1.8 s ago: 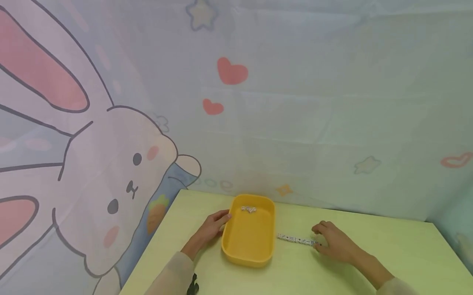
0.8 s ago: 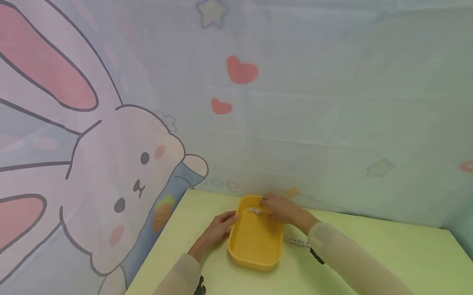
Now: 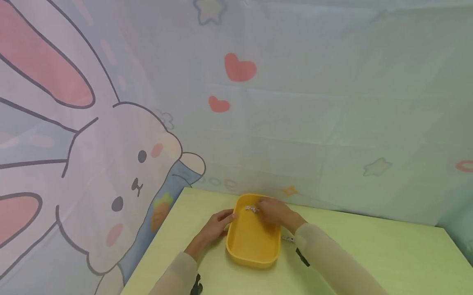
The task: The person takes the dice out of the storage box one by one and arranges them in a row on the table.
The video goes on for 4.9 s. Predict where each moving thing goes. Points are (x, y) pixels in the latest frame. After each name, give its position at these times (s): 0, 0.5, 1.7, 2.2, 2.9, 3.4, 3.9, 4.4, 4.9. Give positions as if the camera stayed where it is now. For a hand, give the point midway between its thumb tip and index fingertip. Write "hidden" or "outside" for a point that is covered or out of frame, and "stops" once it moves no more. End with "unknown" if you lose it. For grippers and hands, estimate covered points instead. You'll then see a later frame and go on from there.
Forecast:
small white die: (257, 211) (259, 211) (288, 210) (318, 230) (332, 247) stops
right hand: (257, 209) (259, 212) (282, 207) (310, 225) (324, 241) (319, 239) (318, 237) (300, 217) (273, 209)

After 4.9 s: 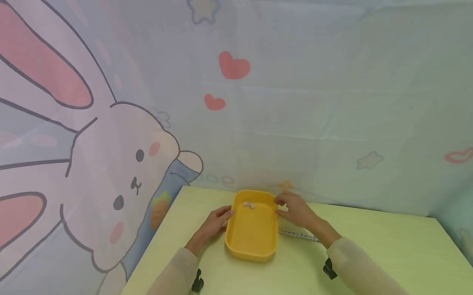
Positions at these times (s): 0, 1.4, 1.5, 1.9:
right hand: (270, 204) (251, 204) stops

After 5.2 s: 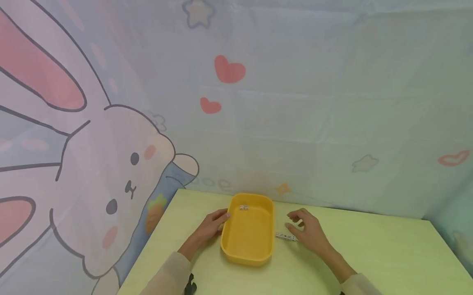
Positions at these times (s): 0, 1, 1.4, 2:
right hand: (281, 216) (244, 205) (245, 209) (244, 211)

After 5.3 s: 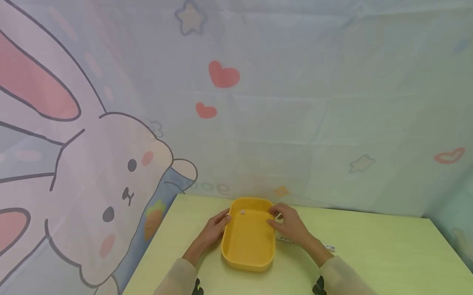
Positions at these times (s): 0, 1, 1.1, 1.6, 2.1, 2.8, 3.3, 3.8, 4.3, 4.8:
small white die: (242, 211) hidden hidden (243, 215) (243, 221) (257, 217) (290, 222) (326, 239) (339, 252) (337, 254)
right hand: (264, 213) (238, 210) (239, 212) (242, 214) (242, 218) (255, 213) (284, 219) (318, 235) (331, 248) (327, 248)

